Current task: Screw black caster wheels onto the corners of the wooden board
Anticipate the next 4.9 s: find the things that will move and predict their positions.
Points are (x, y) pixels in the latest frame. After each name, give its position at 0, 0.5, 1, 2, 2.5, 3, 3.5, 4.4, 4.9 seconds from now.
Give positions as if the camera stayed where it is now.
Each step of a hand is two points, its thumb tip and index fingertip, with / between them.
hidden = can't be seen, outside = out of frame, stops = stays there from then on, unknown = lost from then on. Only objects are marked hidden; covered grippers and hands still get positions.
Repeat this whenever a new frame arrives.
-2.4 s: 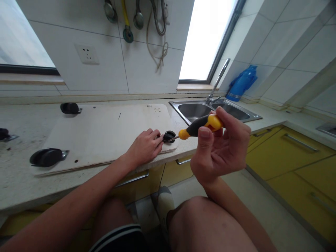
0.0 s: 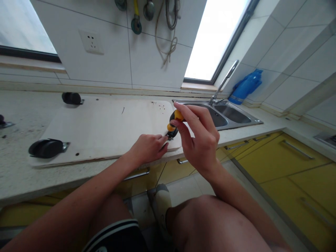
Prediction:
yellow and black screwdriver: (174, 122) (158, 123) (164, 114) (169, 122) (175, 114) (177, 115) (177, 115) (179, 117) (179, 117)
right hand: (176, 122)/(174, 105) (163, 126)/(151, 113) (159, 114)/(157, 106) (161, 108)/(162, 101) (173, 105)/(167, 90) (175, 106)/(174, 93) (175, 105)/(173, 90) (175, 104)/(173, 94) (176, 103)/(175, 94)

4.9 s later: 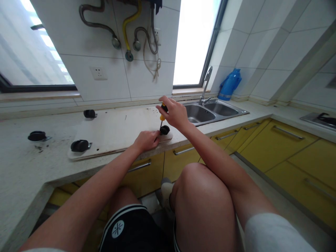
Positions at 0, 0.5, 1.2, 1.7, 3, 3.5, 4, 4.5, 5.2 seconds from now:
yellow and black screwdriver: (163, 115) (163, 114) (162, 114) (168, 110) (162, 115) stops
right hand: (158, 106)/(158, 100) (160, 106)/(159, 99) (161, 107)/(160, 98) (163, 101)/(170, 97) (156, 107)/(158, 101) (157, 107)/(158, 101) (157, 107)/(157, 102) (158, 105)/(156, 103) (161, 105)/(157, 97)

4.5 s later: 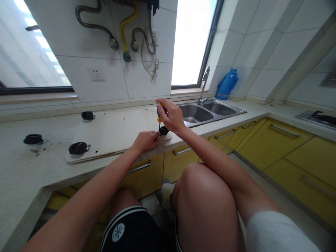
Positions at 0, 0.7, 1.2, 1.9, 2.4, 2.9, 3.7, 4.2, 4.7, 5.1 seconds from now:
right hand: (157, 105)/(156, 103) (160, 105)/(156, 97) (158, 106)/(157, 101) (161, 105)/(157, 98) (161, 107)/(158, 99) (162, 110)/(156, 99) (158, 109)/(158, 101) (157, 108)/(157, 103) (161, 106)/(156, 95) (162, 108)/(155, 96)

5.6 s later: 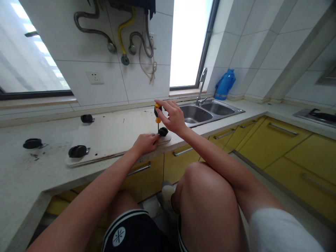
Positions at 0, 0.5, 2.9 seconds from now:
yellow and black screwdriver: (158, 116) (163, 102) (139, 129)
left hand: (156, 142)/(158, 140) (157, 141)/(159, 139) (141, 117)/(142, 120)
right hand: (157, 110)/(154, 103) (164, 97)/(169, 91) unknown

